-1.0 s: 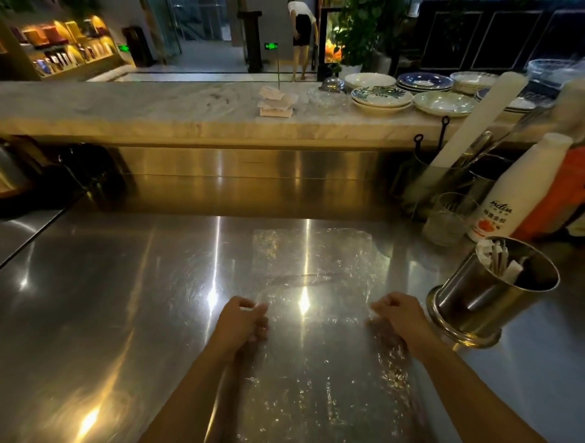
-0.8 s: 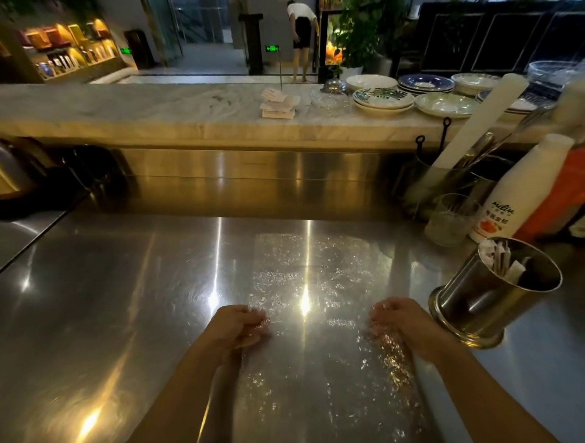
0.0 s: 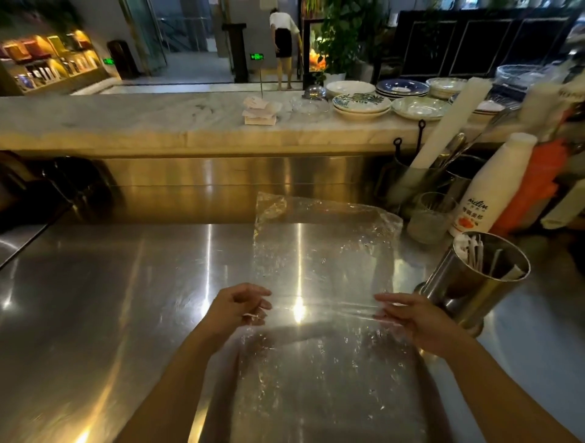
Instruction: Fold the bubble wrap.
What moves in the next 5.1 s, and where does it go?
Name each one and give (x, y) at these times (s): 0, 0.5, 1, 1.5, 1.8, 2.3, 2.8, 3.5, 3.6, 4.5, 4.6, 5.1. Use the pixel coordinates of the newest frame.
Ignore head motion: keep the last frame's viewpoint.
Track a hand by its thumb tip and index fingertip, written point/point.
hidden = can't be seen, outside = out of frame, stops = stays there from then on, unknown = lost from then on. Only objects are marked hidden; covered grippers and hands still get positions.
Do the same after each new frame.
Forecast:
clear plastic bubble wrap sheet: (324, 315) (322, 342) (319, 272) (307, 250) (314, 230) (335, 246) (333, 256) (345, 298) (340, 308) (328, 272) (327, 270) (328, 287)
left hand: (256, 302)/(268, 298) (250, 273)/(258, 281) (266, 253)/(277, 247) (258, 210)/(239, 183) (281, 235)/(284, 232) (308, 253)/(303, 243) (296, 250)/(301, 248) (281, 240)/(267, 233) (328, 269)/(304, 226) (319, 258)/(314, 249) (320, 263)/(312, 251) (311, 301)/(301, 276)
right hand: (385, 308)/(373, 300) (389, 302)/(373, 296) (366, 268)/(368, 238) (354, 257)/(352, 254) (368, 250)/(363, 243) (373, 249)/(367, 246) (379, 252)/(366, 249) (368, 260)/(363, 253) (360, 264)/(347, 251) (354, 285)/(349, 269) (355, 280)/(352, 263) (351, 293)/(350, 270)

